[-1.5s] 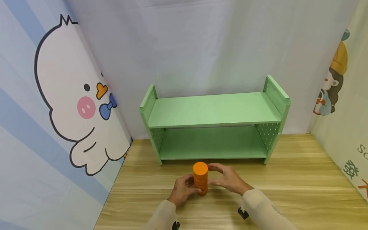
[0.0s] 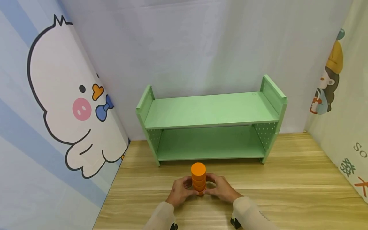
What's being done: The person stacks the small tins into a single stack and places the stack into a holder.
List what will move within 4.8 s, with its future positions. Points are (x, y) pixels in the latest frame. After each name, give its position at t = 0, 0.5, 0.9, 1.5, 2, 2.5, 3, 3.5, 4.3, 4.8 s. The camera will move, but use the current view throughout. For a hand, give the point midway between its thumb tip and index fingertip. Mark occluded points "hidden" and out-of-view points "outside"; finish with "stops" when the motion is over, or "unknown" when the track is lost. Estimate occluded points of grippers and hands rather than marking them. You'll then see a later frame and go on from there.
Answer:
stack of orange tins: (199, 179) (199, 179) (200, 178) (202, 177) (205, 174) (206, 170) (208, 165) (209, 159) (209, 148) (209, 142)
left hand: (195, 181) (195, 181) (196, 180) (197, 178) (200, 176) (201, 173) (203, 169) (204, 164) (204, 155) (203, 150)
right hand: (198, 179) (198, 179) (197, 179) (199, 178) (202, 176) (204, 172) (205, 169) (206, 164) (206, 154) (206, 148)

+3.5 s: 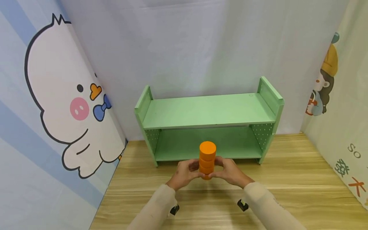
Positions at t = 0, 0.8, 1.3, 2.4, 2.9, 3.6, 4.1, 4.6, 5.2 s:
stack of orange tins: (207, 160) (207, 149) (206, 142) (204, 125) (206, 116) (207, 107) (207, 105) (207, 102) (207, 99)
left hand: (202, 165) (202, 155) (201, 150) (200, 135) (201, 126) (202, 118) (202, 115) (202, 112) (202, 109)
right hand: (204, 164) (204, 154) (204, 148) (203, 133) (204, 125) (205, 117) (205, 114) (205, 112) (206, 109)

